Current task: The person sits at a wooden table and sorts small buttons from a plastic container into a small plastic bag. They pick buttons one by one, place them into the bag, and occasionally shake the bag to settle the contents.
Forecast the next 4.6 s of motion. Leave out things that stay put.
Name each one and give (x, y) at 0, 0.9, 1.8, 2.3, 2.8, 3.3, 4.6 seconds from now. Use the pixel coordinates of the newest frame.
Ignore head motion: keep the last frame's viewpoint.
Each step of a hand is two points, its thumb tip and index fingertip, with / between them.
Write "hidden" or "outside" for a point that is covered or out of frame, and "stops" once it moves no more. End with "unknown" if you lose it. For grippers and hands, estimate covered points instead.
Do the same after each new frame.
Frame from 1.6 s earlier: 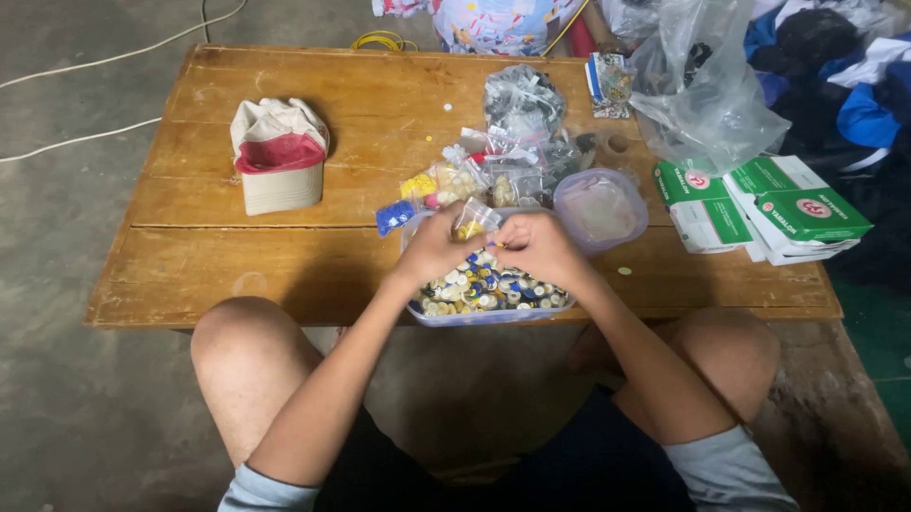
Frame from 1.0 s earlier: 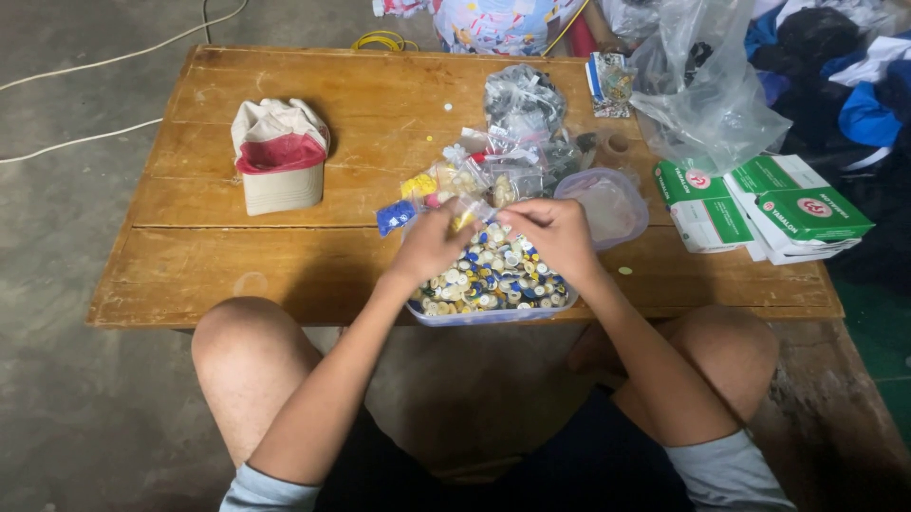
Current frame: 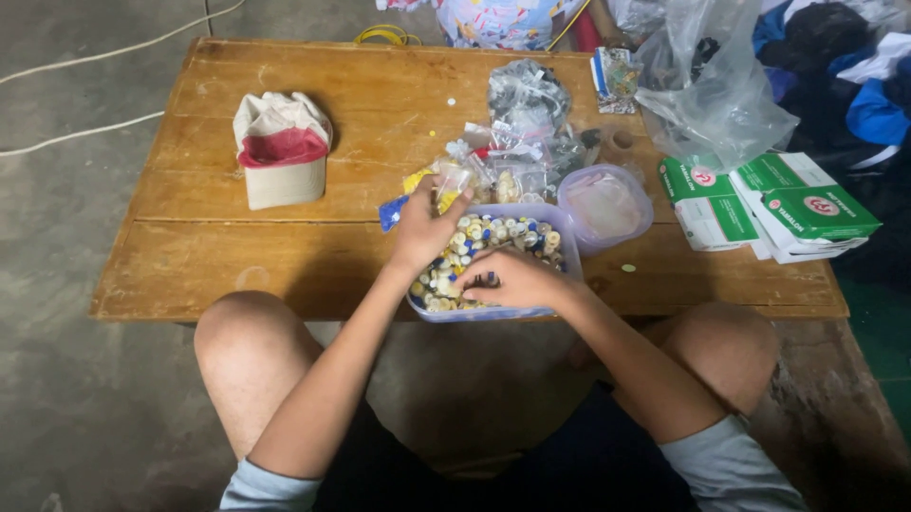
small clear bag of yellow buttons: (451, 189) (451, 193) (453, 198) (471, 213) (443, 188) (447, 197) (455, 198)
left hand: (476, 188)/(457, 184) (455, 182)/(459, 182) (477, 196)/(468, 186) (486, 225)/(484, 191) (449, 179)/(444, 170) (440, 169)/(450, 176) (476, 204)/(457, 195)
right hand: (464, 292)/(455, 288) (474, 264)/(463, 258) (477, 223)/(475, 219) (494, 200)/(491, 197) (474, 262)/(463, 259) (470, 262)/(469, 260) (487, 265)/(479, 255)

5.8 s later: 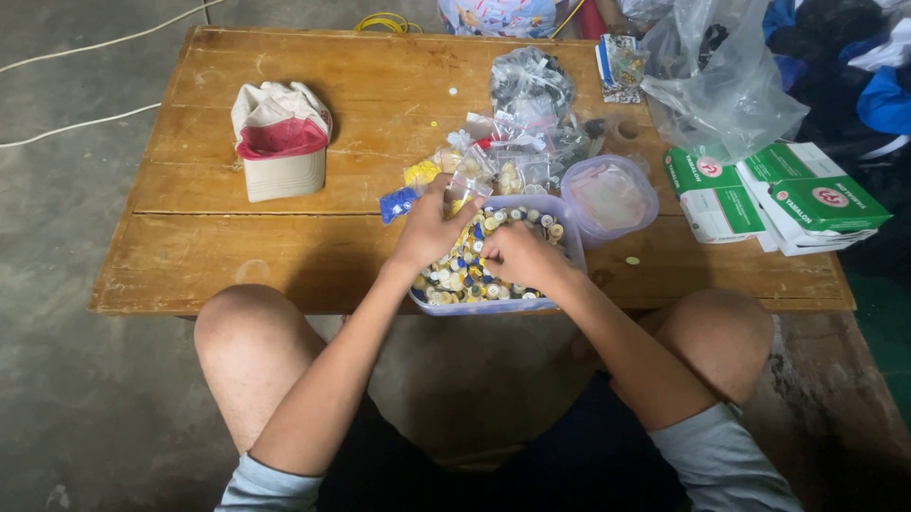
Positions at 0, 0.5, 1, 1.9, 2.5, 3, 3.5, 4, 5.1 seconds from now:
small clear bag of yellow buttons: (464, 195) (463, 202) (469, 208) (464, 206) (456, 182) (461, 196) (474, 210) (453, 183) (440, 180)
left hand: (484, 202)/(467, 190) (482, 215)/(467, 208) (483, 225)/(467, 211) (475, 223)/(465, 212) (502, 184)/(460, 168) (477, 210)/(472, 194) (485, 219)/(490, 194) (478, 186)/(446, 164) (463, 176)/(443, 168)
right hand: (493, 267)/(486, 265) (485, 271)/(481, 270) (482, 276)/(476, 274) (482, 257)/(480, 258) (501, 206)/(492, 197) (507, 189)/(501, 182) (498, 197)/(486, 187) (500, 244)/(504, 238) (489, 270)/(482, 274)

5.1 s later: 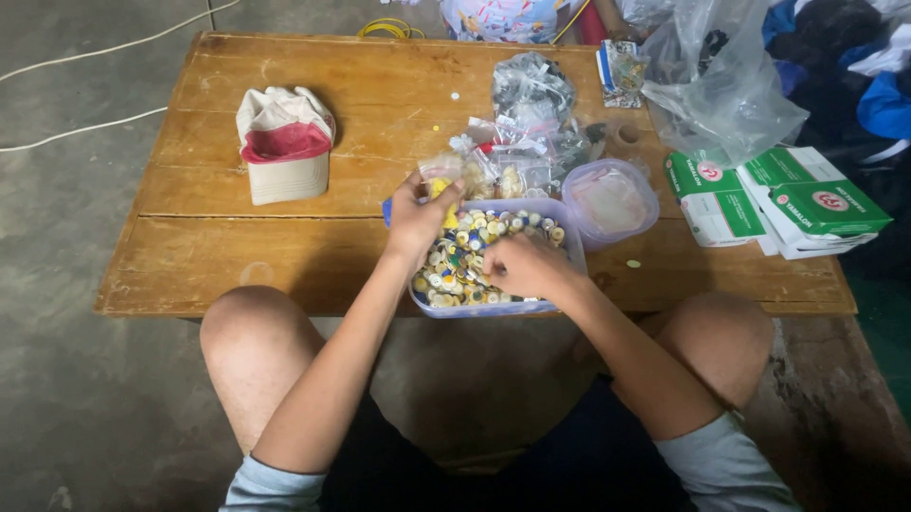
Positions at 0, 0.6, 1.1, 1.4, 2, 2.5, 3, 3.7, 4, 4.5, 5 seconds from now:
small clear bag of yellow buttons: (441, 183) (445, 181) (447, 180) (445, 180) (448, 184) (452, 187) (457, 186) (457, 189) (460, 190) (458, 200) (453, 203)
handful of mixed buttons: hidden hidden hidden hidden hidden hidden hidden (482, 259) (489, 250) (501, 229) (502, 226)
left hand: (464, 179)/(444, 171) (471, 181)/(444, 170) (463, 180)/(444, 168) (458, 180)/(446, 174) (451, 169)/(458, 180) (456, 174)/(465, 183) (458, 173)/(468, 185) (460, 173)/(468, 186) (461, 175)/(469, 187) (485, 217)/(470, 199) (494, 220)/(474, 203)
right hand: (489, 273)/(483, 277) (456, 286)/(448, 287) (497, 251)/(493, 251) (470, 266)/(461, 269) (483, 263)/(477, 253) (467, 272)/(462, 266) (457, 287)/(468, 264) (476, 247)/(471, 248) (480, 241)/(475, 242) (498, 213)/(487, 214) (503, 212)/(493, 209)

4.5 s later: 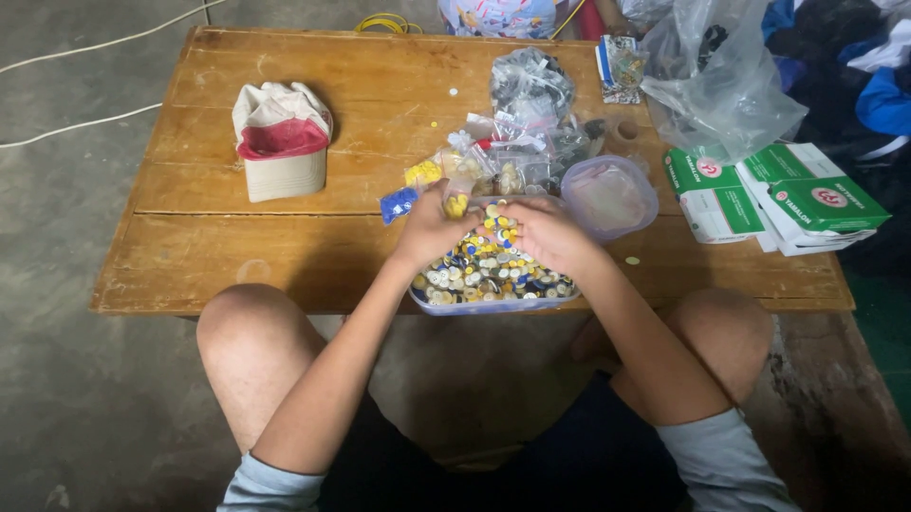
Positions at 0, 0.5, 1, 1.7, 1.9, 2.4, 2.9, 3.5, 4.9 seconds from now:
small clear bag of yellow buttons: (457, 198) (451, 200) (457, 202) (463, 205) (467, 208) (470, 215) (468, 213) (461, 203) (461, 216)
left hand: (484, 215)/(469, 196) (493, 217)/(473, 200) (488, 217)/(478, 202) (492, 217)/(480, 205) (489, 228)/(482, 215) (491, 232)/(488, 219) (493, 225)/(481, 215) (486, 209)/(484, 201) (474, 256)/(468, 247)
right hand: (497, 210)/(486, 211) (502, 209)/(492, 206) (497, 204)/(490, 202) (492, 207)/(486, 205) (493, 209)/(487, 206) (499, 208)/(491, 206) (502, 205)/(496, 203) (505, 199)/(498, 199) (509, 228)/(519, 245)

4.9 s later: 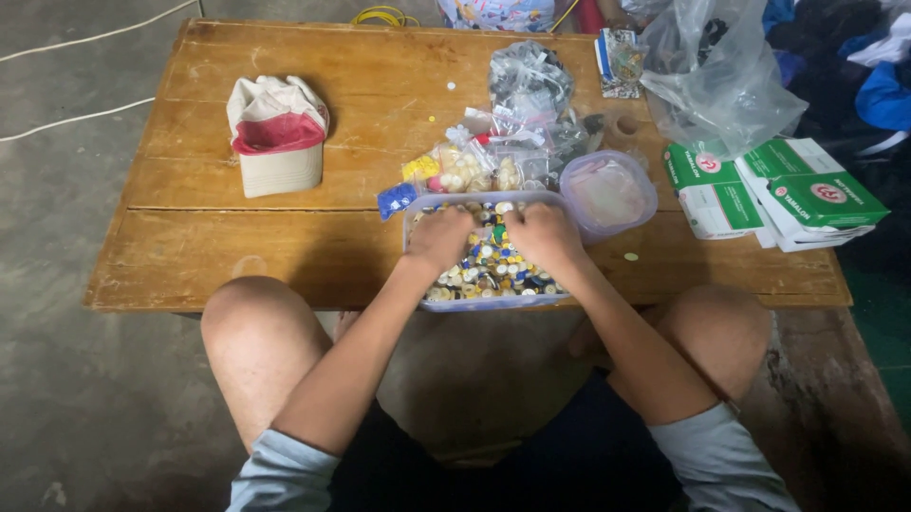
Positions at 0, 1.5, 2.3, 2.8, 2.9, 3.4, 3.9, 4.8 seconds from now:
small clear bag of yellow buttons: (458, 210) (450, 196) (450, 196) (491, 219) (498, 223) (502, 226) (499, 232) (484, 208)
left hand: (471, 251)/(465, 242) (484, 190)/(475, 184) (483, 187)/(478, 189) (504, 225)/(519, 214) (506, 233)/(521, 222) (514, 228)/(524, 228) (511, 234)/(517, 235) (517, 212)/(514, 207)
right hand: (506, 222)/(517, 240) (479, 207)/(474, 208) (490, 198)/(477, 208) (532, 184)/(503, 191) (533, 179)/(495, 182) (534, 174)/(487, 184) (536, 177)/(488, 186) (542, 180)/(501, 194)

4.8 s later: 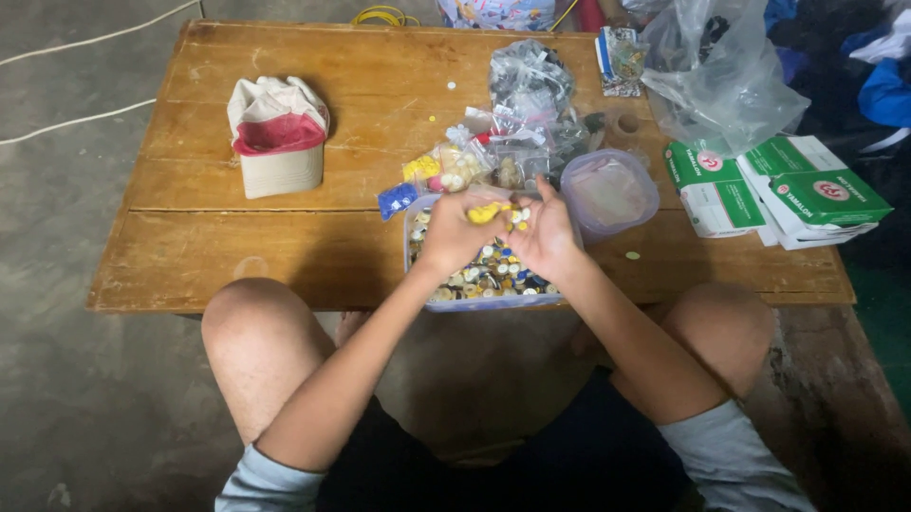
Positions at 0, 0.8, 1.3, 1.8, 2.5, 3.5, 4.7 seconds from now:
small clear bag of yellow buttons: (485, 208) (499, 226) (489, 208) (455, 177) (466, 187) (452, 185) (457, 192)
handful of mixed buttons: (520, 218) (516, 222) (513, 215) (501, 208) (503, 212) hidden hidden
left hand: (519, 212)/(515, 206) (513, 237)/(512, 226) (511, 217)/(515, 208) (485, 189)/(484, 183) (490, 192)/(491, 187) (477, 186)/(473, 175) (486, 204)/(479, 191)
right hand: (543, 180)/(503, 194) (537, 178)/(487, 193) (539, 174)/(490, 190) (520, 177)/(487, 177) (500, 209)/(491, 177) (472, 240)/(474, 240) (471, 281)/(472, 279)

